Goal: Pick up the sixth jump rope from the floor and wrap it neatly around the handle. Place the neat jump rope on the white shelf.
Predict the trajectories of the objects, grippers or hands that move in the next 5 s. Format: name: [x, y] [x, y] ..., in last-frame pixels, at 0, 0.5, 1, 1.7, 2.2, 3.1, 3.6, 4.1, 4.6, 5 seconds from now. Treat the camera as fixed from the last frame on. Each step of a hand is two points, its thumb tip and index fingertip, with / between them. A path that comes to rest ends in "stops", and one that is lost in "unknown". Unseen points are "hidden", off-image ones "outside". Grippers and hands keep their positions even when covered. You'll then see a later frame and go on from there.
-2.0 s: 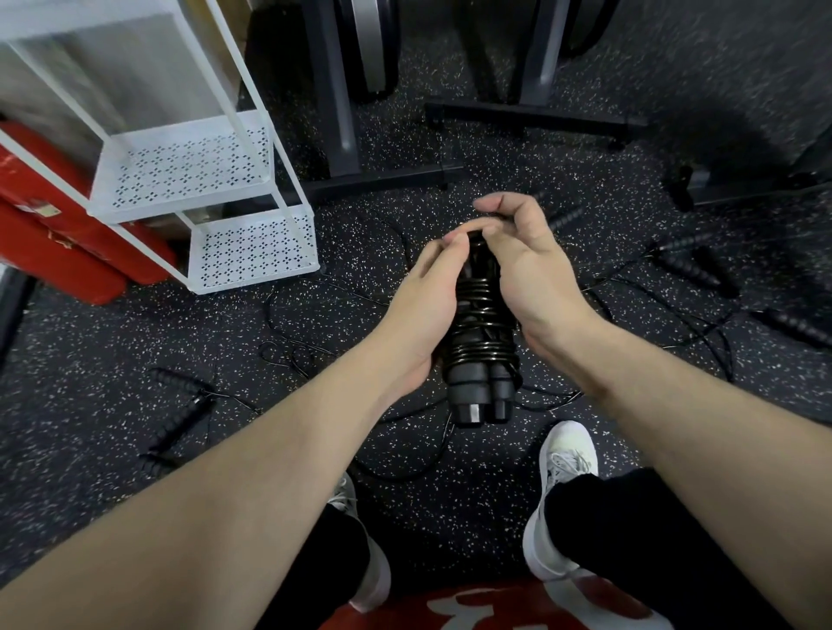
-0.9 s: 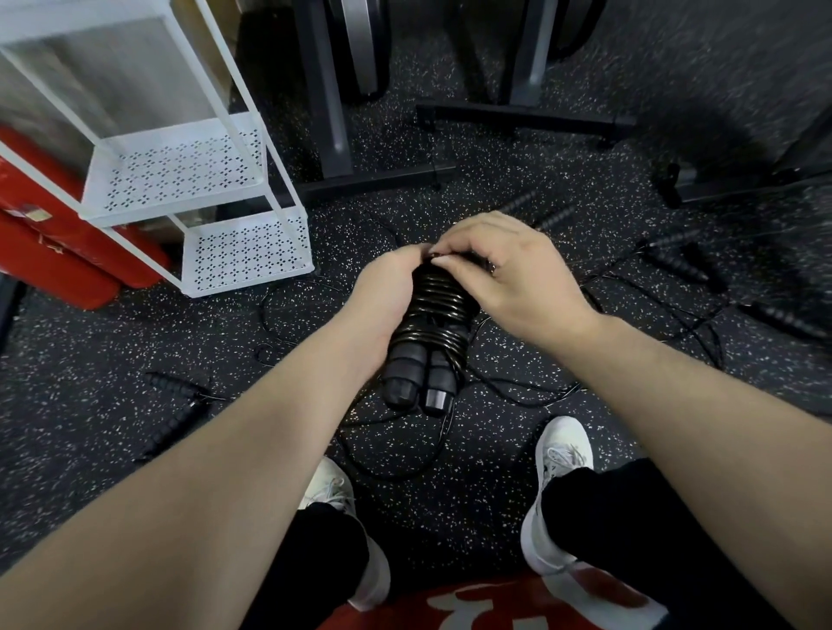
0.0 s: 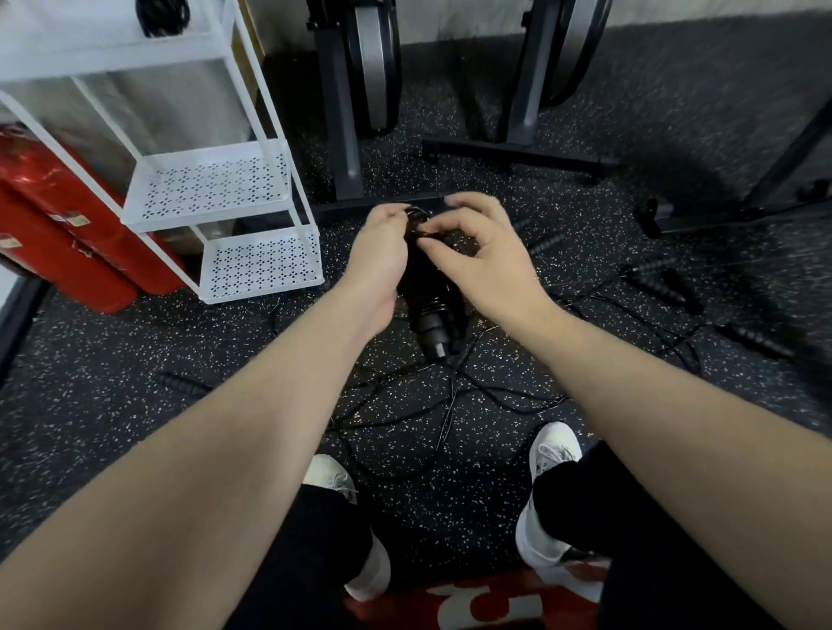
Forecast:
black jump rope with foam handles: [434, 288] [404, 206] outside outside outside [145, 8] outside [139, 10] stops
coiled black jump rope: [162, 14] [162, 14] [162, 14] [154, 5] outside outside [191, 1] stops
left hand: [405, 223]/[420, 214] [349, 119]/[379, 118] outside/[272, 19] [122, 34]/[117, 19] outside [123, 0]/[128, 11] [176, 33]/[186, 30] [347, 181]/[349, 166] [418, 338]/[416, 321] [421, 383]/[422, 378]
right hand: [423, 246]/[420, 233] [370, 254]/[424, 171] outside outside [119, 27]/outside [158, 60]/[178, 53] [181, 56]/[188, 44] [344, 202]/[339, 188] [459, 328]/[449, 322] [494, 380]/[488, 381]

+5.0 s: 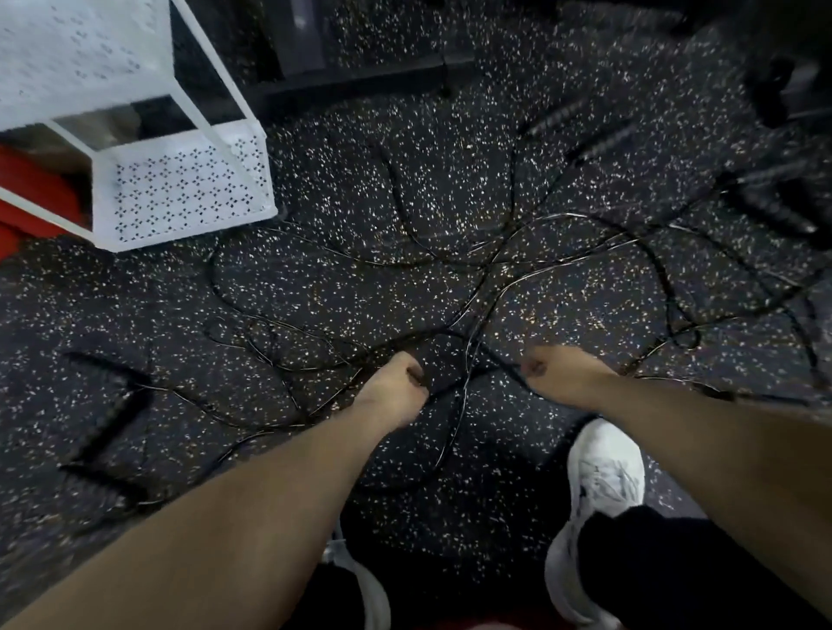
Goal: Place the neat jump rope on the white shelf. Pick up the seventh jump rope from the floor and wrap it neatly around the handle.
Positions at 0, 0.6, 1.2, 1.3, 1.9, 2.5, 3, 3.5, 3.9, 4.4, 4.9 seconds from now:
black jump rope with foam handles: [761, 195] [720, 199] [734, 199] [747, 195] [773, 205] [709, 287] [533, 430] [460, 588] [507, 538] [486, 472] [450, 485]
left hand: [420, 385]/[422, 373] [458, 399]/[450, 388] [482, 406]/[474, 412] [489, 407]/[484, 415] [460, 355]/[483, 382] [584, 309]/[611, 347] unknown
right hand: [530, 377]/[521, 376] [491, 371]/[485, 371] [481, 316]/[468, 329] [491, 287]/[475, 306] [539, 222]/[522, 259] [539, 514]/[598, 509] [701, 464]/[655, 505] unknown

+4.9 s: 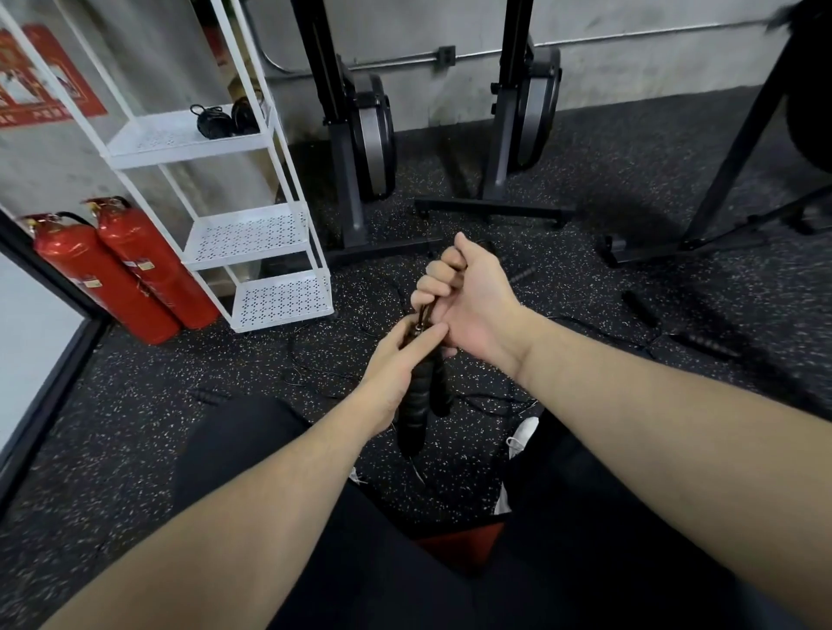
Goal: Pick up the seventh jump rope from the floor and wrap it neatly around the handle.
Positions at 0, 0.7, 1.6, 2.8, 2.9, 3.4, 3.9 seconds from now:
black jump rope with foam handles: [421, 392] [422, 344] [408, 326] [355, 326] [359, 330] [369, 332] [378, 339]
left hand: [452, 330]/[446, 323] [438, 364]/[432, 347] [427, 342]/[416, 319] [385, 346]/[383, 337] [387, 349]/[387, 341] [382, 351]/[391, 344] [392, 361]/[408, 352]
right hand: [453, 240]/[464, 270] [509, 275]/[481, 287] [459, 306]/[460, 322] [405, 368]/[399, 378] [409, 370]/[424, 389] [433, 365]/[452, 385] [443, 360]/[467, 377]

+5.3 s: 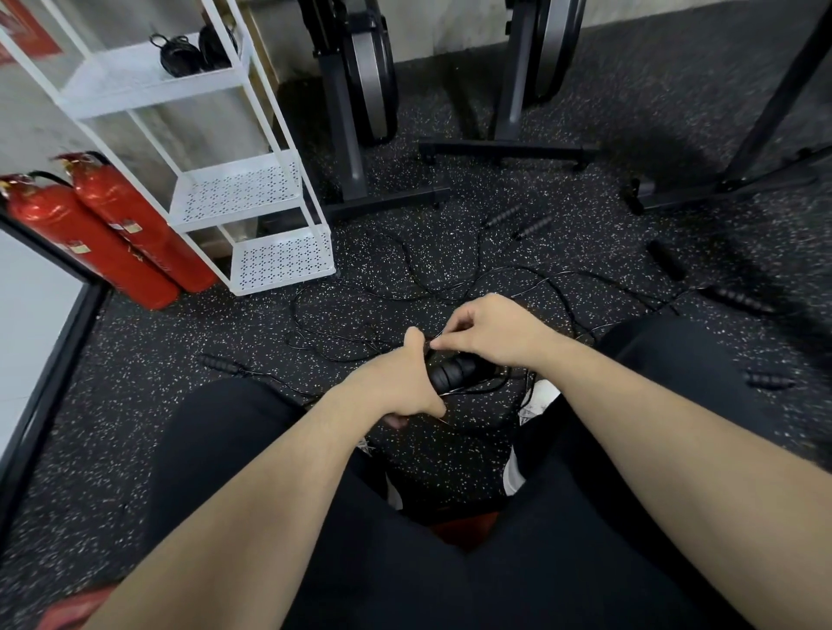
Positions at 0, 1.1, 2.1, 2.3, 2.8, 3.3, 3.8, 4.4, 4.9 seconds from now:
black jump rope with foam handles: [449, 375] [412, 323] [428, 297] [428, 293] [396, 285] [387, 279] [419, 314] [444, 390] [436, 376]
left hand: [437, 410]/[424, 356] [424, 337]/[414, 329] [415, 318]/[430, 303] [416, 298]/[417, 301] [382, 293]/[375, 289] [366, 290]/[372, 296] [389, 311]/[397, 324] [443, 388]/[426, 368] [436, 374]/[436, 359]
right hand: [429, 340]/[442, 345] [410, 325]/[421, 340] [425, 320]/[430, 331] [421, 317]/[428, 326] [417, 322]/[431, 351] [425, 324]/[448, 355] [432, 337]/[439, 360] [434, 349]/[464, 350] [423, 345]/[444, 359]

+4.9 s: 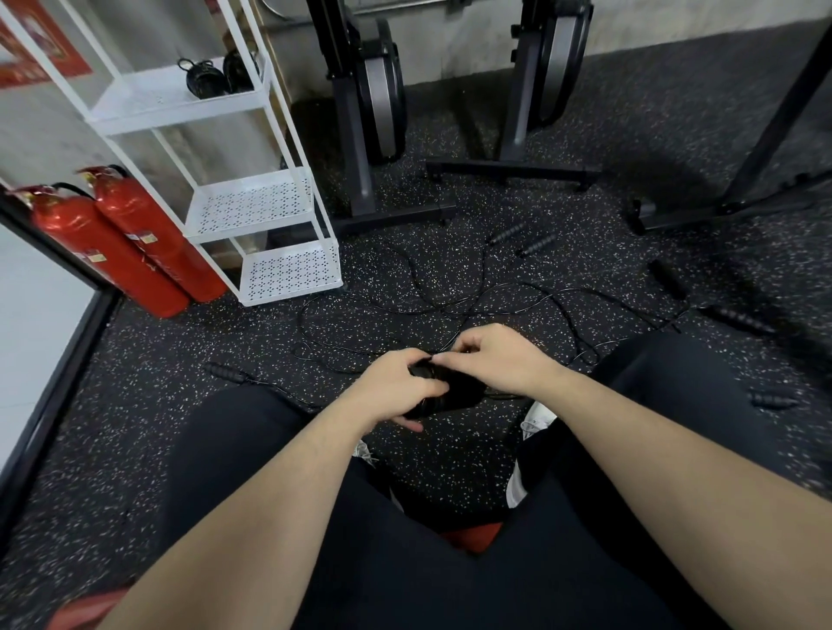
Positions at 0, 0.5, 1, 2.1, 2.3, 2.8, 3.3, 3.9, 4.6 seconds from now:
black jump rope with foam handles: [445, 387] [419, 357] [423, 321] [392, 311] [375, 305] [379, 304] [448, 369] [460, 402] [452, 391]
left hand: [445, 385]/[445, 370] [422, 356]/[414, 339] [413, 331]/[416, 310] [391, 300]/[402, 313] [370, 295]/[389, 313] [374, 300]/[410, 310] [441, 374]/[451, 348] [456, 423]/[464, 385] [455, 413]/[459, 374]
right hand: [433, 357]/[453, 370] [440, 343]/[449, 371] [431, 333]/[425, 329] [434, 329]/[467, 360] [447, 327]/[451, 358] [446, 326]/[468, 351] [461, 353]/[467, 366] [443, 361]/[452, 364] [436, 350]/[444, 351]

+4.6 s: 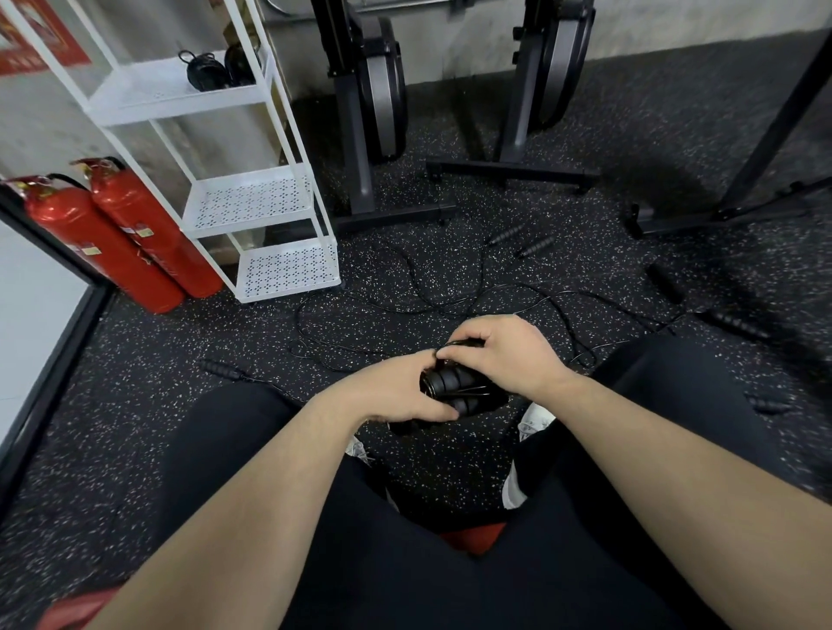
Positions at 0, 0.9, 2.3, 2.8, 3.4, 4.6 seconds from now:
black jump rope with foam handles: [452, 391] [417, 385] [392, 325] [378, 322] [405, 328] [433, 386]
left hand: [456, 412]/[459, 374] [446, 387]/[417, 368] [388, 306]/[412, 329] [376, 302]/[394, 318] [402, 312]/[424, 336] [437, 376]/[446, 384]
right hand: [438, 349]/[446, 350] [433, 345]/[448, 374] [437, 334]/[445, 360] [435, 337]/[447, 368] [440, 337]/[454, 346] [494, 363]/[485, 373]

